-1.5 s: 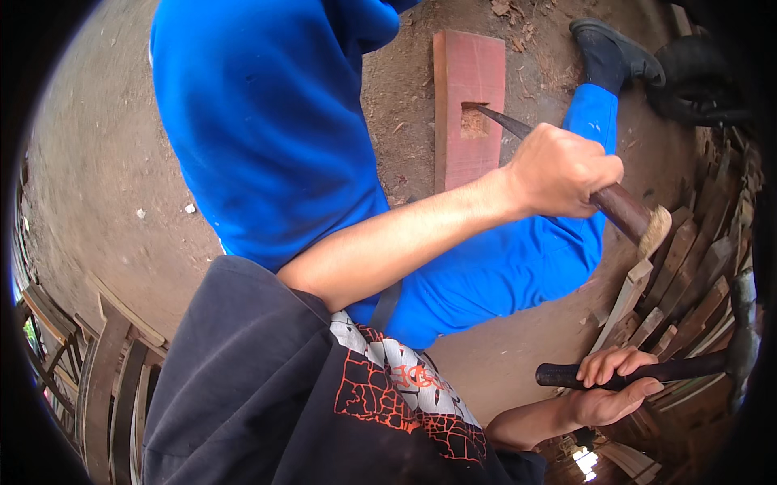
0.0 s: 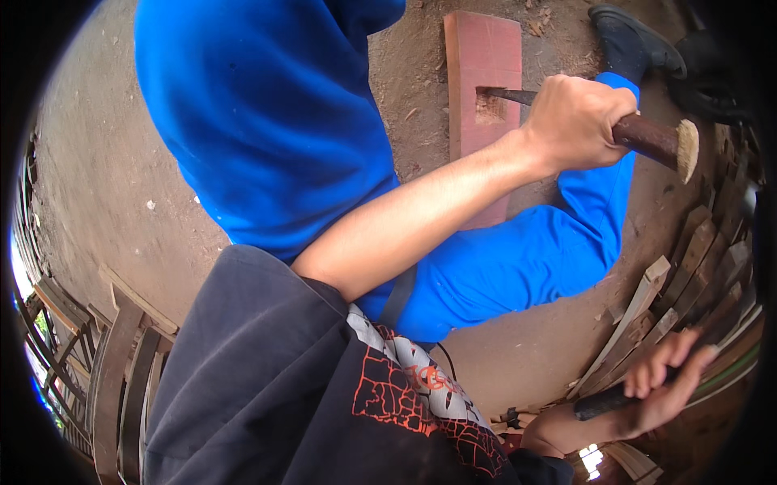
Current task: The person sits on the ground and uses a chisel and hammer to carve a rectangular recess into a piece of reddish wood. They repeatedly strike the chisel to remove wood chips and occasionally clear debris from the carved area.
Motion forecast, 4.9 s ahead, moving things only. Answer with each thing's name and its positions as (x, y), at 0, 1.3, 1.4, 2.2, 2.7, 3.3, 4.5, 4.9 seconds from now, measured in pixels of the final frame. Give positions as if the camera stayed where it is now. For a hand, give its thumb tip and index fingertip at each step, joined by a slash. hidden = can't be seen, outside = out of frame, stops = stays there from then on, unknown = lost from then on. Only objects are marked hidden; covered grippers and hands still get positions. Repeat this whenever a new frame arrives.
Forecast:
wooden-handled chisel: (595, 124) (531, 53) (541, 61) (566, 83) (561, 129) (559, 136) (551, 85) (537, 99)
ball-peen hammer with black grip: (680, 361) (521, 278) (517, 276) (523, 263) (523, 266) (519, 269) (518, 266) (523, 263)
left hand: (626, 136)/(622, 121) (581, 1)/(568, 13) (598, 13)/(582, 24) (602, 85)/(576, 94) (604, 124)/(564, 129) (594, 126)/(567, 115) (562, 103)/(567, 85) (551, 127)/(555, 118)
right hand: (714, 350)/(677, 356) (530, 276)/(506, 296) (524, 274)/(500, 294) (518, 269)/(503, 285) (518, 270)/(501, 287) (514, 271)/(497, 287) stops

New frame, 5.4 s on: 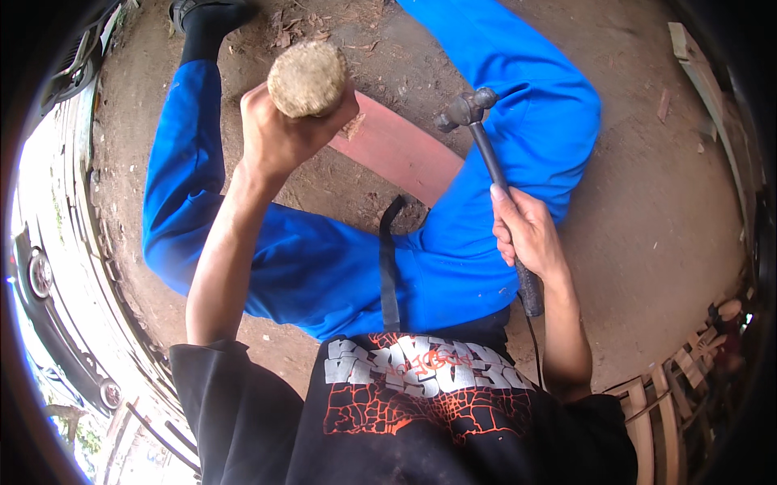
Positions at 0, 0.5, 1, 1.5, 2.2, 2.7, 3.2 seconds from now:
wooden-handled chisel: (311, 85) (345, 71) (338, 62) (320, 54) (331, 39) (305, 84) (266, 100)
ball-peen hammer with black grip: (501, 192) (736, 343) (730, 304) (639, 214) (613, 117) (595, 78) (500, 158)
left hand: (353, 87)/(339, 86) (360, 83)/(336, 77) (351, 73)/(328, 68) (326, 59)/(312, 59) (329, 34)/(325, 27) (250, 31)/(255, 46) (269, 70)/(263, 84)

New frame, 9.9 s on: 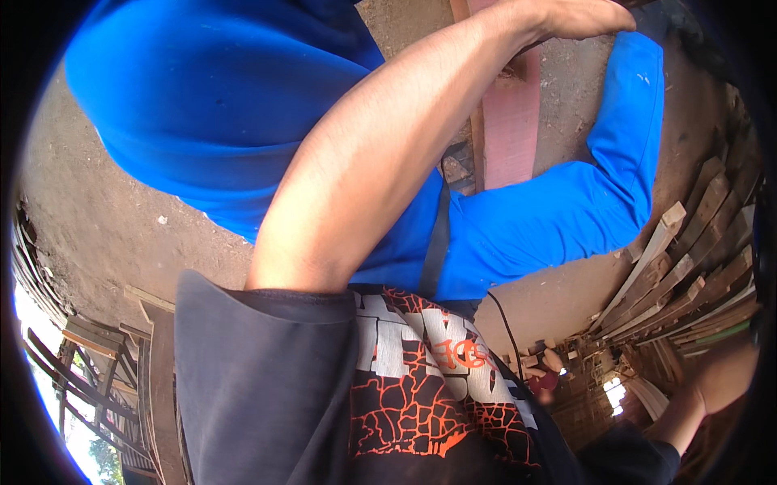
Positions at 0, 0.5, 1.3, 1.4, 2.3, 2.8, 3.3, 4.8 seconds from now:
ball-peen hammer with black grip: hidden (746, 289) (571, 198) (570, 197) (568, 198) (565, 191) (535, 181) (510, 159)
left hand: (625, 18)/(618, 19) (625, 20)/(616, 20) (480, 281)/(499, 267) (479, 288)/(501, 277) (478, 65)/(466, 57) (473, 61)/(471, 49) (489, 66)/(484, 64) (466, 70)/(454, 63)

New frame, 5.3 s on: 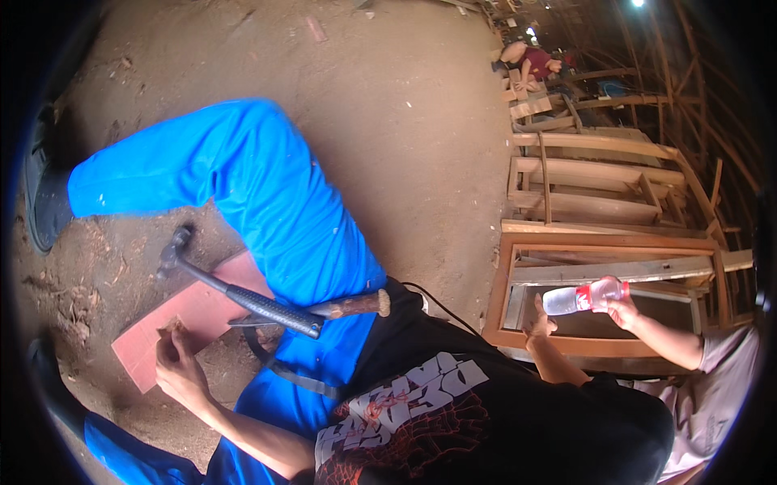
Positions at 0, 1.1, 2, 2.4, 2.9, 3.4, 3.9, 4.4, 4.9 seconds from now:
ball-peen hammer with black grip: (233, 292) (233, 292) (227, 287) (229, 292) (228, 295) (195, 299) (169, 472) (156, 450) (139, 431)
plastic water bottle with red label: (585, 297) (426, 162) (352, 152) (359, 154) (352, 92) (360, 104) (356, 109) (353, 104) (357, 110)
left hand: (174, 332)/(171, 335) (172, 333)/(173, 332) (272, 315)/(257, 286) (263, 314)/(251, 290) (260, 315)/(250, 292) (216, 311)/(186, 284) (183, 451)/(154, 454) (163, 461)/(137, 456) (152, 415)/(129, 414)
right hand: (537, 300)/(547, 316) (389, 158)/(385, 163) (351, 169)/(355, 159) (333, 123)/(340, 117) (360, 81)/(369, 75) (360, 99)/(370, 93) (357, 108)/(371, 99) (361, 94)/(373, 87) (348, 106)/(357, 99)

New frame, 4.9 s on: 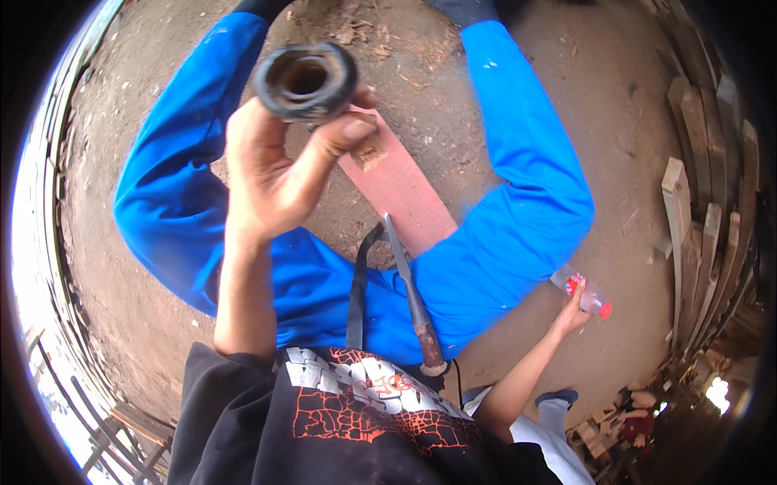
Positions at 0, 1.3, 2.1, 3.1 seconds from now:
wooden-handled chisel: (413, 297) (413, 297) (410, 286) (307, 99)
ball-peen hammer with black grip: (322, 97) (460, 243) (486, 225) (484, 223)
left hand: (358, 123)/(352, 89) (503, 348)/(534, 283) (384, 284)/(396, 259) (347, 100)/(339, 113)
right hand: (583, 281)/(588, 285) (484, 281)/(503, 233) (638, 270)/(598, 262) (608, 258)/(573, 260)

